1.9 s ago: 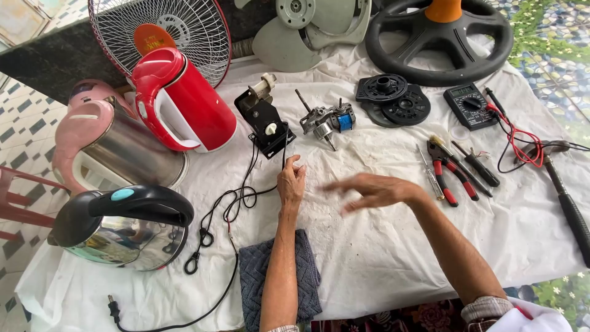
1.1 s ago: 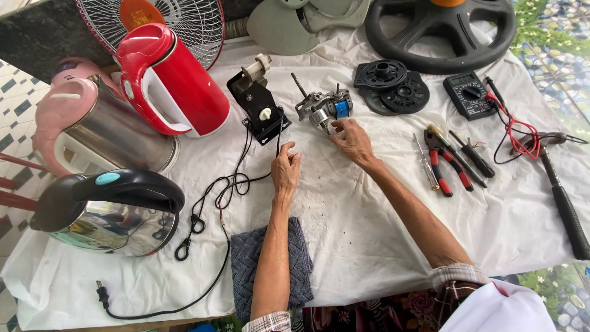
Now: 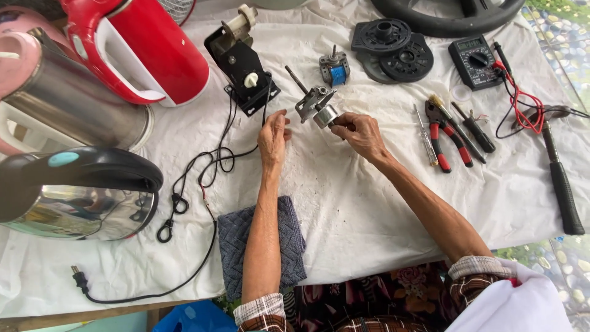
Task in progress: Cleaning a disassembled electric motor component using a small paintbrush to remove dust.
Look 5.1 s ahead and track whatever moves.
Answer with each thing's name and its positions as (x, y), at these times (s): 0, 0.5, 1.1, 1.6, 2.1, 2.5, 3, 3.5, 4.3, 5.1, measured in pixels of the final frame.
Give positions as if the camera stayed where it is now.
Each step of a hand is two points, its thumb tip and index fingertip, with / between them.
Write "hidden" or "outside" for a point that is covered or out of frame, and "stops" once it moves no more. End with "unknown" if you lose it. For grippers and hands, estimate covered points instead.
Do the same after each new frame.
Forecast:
silver motor rotor with shaft and housing: (319, 107) (319, 136) stops
small paintbrush: (456, 127) (456, 127) (456, 127) (457, 115) (457, 115) (459, 123) (406, 123) (383, 115) (373, 140) (394, 124)
left hand: (280, 115)/(284, 112) (293, 117)/(301, 118) (298, 119)/(303, 117) (299, 119)/(304, 117) (301, 119)/(304, 117) (301, 120)/(304, 118) (300, 120)/(303, 118) (300, 121)/(300, 121) stops
right hand: (331, 128)/(333, 123) (344, 147)/(340, 146) (430, 148)/(436, 136) (455, 133)/(458, 125) (460, 140)/(468, 135) (463, 142)/(471, 132) (419, 119)/(424, 110) (374, 109)/(380, 108) (344, 142)/(344, 139) (388, 111)/(380, 127)

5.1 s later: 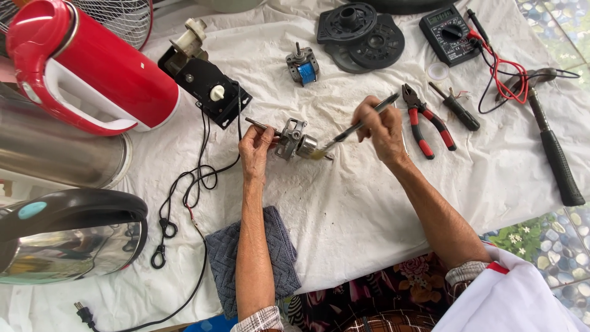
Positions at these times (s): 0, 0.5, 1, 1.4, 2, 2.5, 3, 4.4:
small paintbrush: (355, 126) (358, 164) (354, 160) (356, 147) (339, 123) (331, 133) (349, 124) (346, 144)
right hand: (356, 107)/(352, 125) (325, 154)/(328, 148) (325, 154)/(327, 146) (338, 118)/(340, 127) (341, 111)/(337, 116) (324, 134)/(323, 132) (352, 111)/(347, 121) (338, 135)/(339, 136)

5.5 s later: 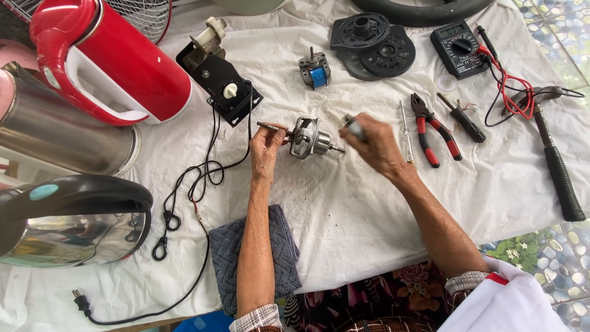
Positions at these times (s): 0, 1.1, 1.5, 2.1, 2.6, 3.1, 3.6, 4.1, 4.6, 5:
small paintbrush: (355, 130) (351, 131) (362, 127) (369, 123) (368, 130) (363, 134) (354, 145) stops
left hand: (284, 128)/(285, 129) (285, 128)/(285, 128) (285, 129)/(286, 130) (285, 128)/(285, 129) (284, 128)/(284, 130) (285, 129)/(284, 129) (288, 131)/(286, 131) (291, 130)/(286, 125) (305, 140)/(293, 121) (300, 137)/(292, 116)
right hand: (341, 133)/(349, 136) (352, 119)/(342, 131) (365, 112)/(358, 127) (373, 108)/(363, 123) (366, 112)/(360, 130) (356, 124)/(353, 126) (337, 144)/(324, 127) (338, 153)/(336, 141) stops

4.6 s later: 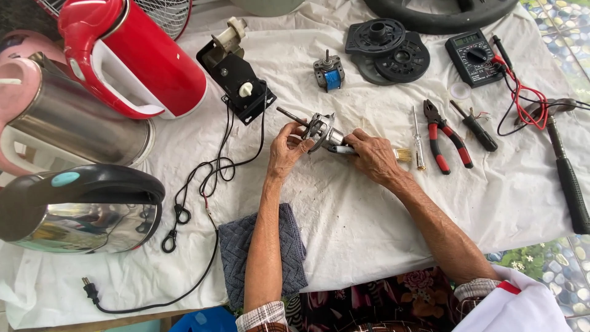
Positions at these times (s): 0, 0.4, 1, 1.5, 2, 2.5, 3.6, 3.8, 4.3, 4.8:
small paintbrush: (367, 152) (369, 150) (369, 150) (398, 131) (367, 133) (382, 118) (354, 128) stops
right hand: (349, 156)/(346, 144) (349, 152)/(347, 141) (348, 153)/(345, 141) (397, 110)/(384, 124) (361, 121)/(357, 130) (385, 109)/(381, 118) (358, 142)/(347, 134) stops

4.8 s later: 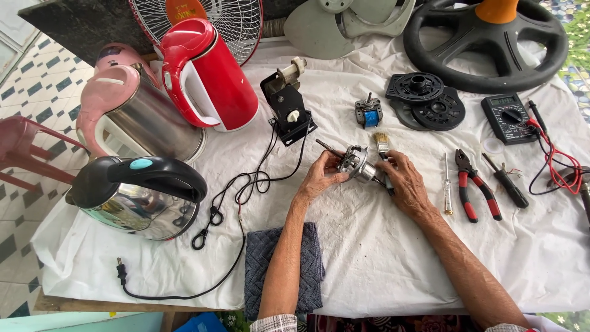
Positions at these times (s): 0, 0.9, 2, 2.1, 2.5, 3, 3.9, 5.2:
small paintbrush: (386, 163) (384, 164) (384, 164) (384, 163) (385, 164) (385, 164) (398, 160) (385, 164)

